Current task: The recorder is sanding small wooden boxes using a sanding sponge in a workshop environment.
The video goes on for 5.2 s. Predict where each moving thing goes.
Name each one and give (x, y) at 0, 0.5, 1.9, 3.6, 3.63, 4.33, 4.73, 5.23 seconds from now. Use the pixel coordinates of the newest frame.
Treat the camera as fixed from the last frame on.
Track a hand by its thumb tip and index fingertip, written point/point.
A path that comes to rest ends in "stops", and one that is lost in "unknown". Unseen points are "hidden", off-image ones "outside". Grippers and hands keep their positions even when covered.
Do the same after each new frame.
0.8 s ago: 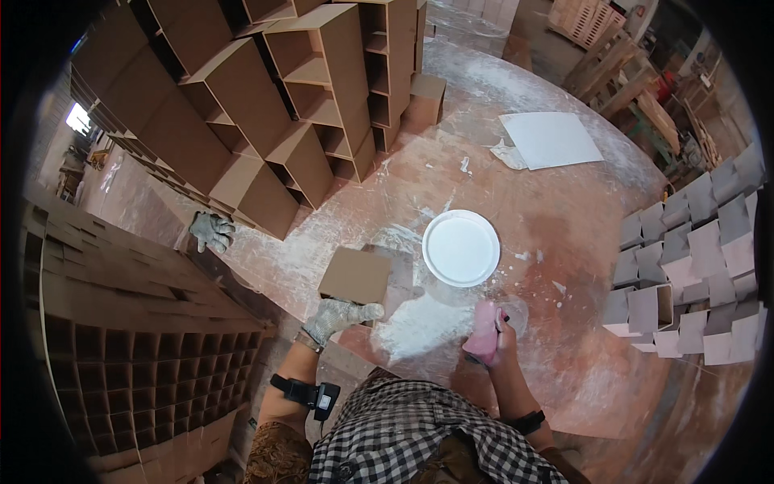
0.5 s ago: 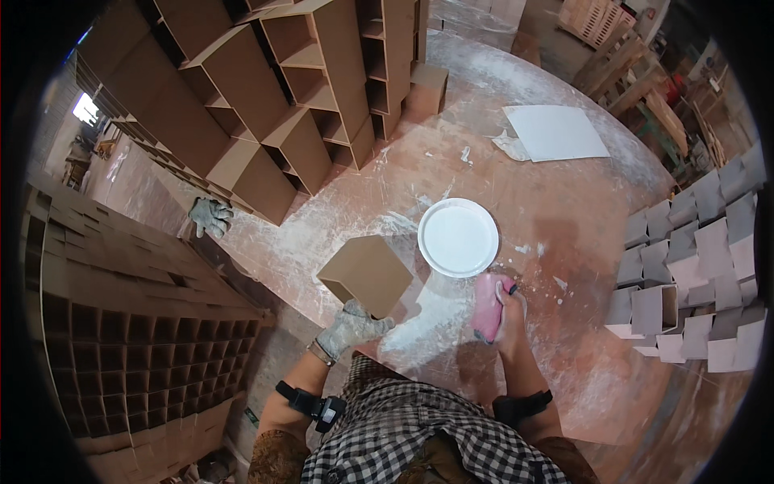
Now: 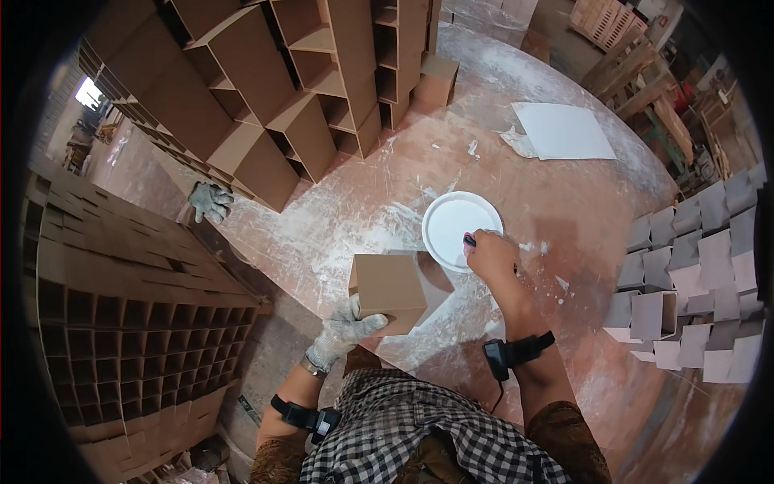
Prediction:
small brown wooden box: (387, 292) (396, 289) (412, 308) (412, 306) (412, 306) (420, 307) stops
pink sanding sponge: (469, 247) (490, 248) (457, 298) (421, 339) (424, 338) (414, 338) (415, 345) (420, 338)
left hand: (383, 318)/(384, 308) (398, 331)/(401, 317) (404, 344)/(409, 334) (404, 344)/(408, 334) (405, 345)/(409, 335) (415, 347)/(409, 337) (414, 348)/(412, 339) (417, 353)/(420, 337)
right hand: (475, 247)/(479, 240) (491, 245)/(494, 234) (466, 312)/(460, 291) (438, 333)/(425, 312) (439, 339)/(427, 319) (427, 337)/(424, 317) (430, 343)/(423, 321) (437, 348)/(419, 327)

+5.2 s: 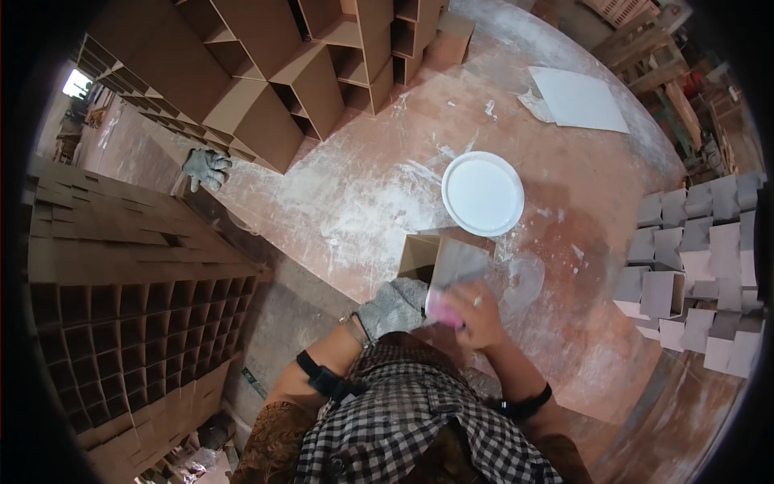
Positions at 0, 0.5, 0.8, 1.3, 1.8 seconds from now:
small brown wooden box: (445, 270) (428, 268) (436, 270) (442, 257) (451, 255)
pink sanding sponge: (444, 307) (436, 264) (415, 313) (398, 286) (396, 273)
left hand: (438, 322)/(440, 305) (415, 306)/(421, 288) (417, 305)/(424, 286) (423, 306)/(426, 290) (426, 299)/(428, 286)
right hand: (460, 318)/(443, 295) (451, 275)/(437, 255) (431, 309)/(414, 293) (419, 290)/(396, 275) (412, 277)/(394, 264)

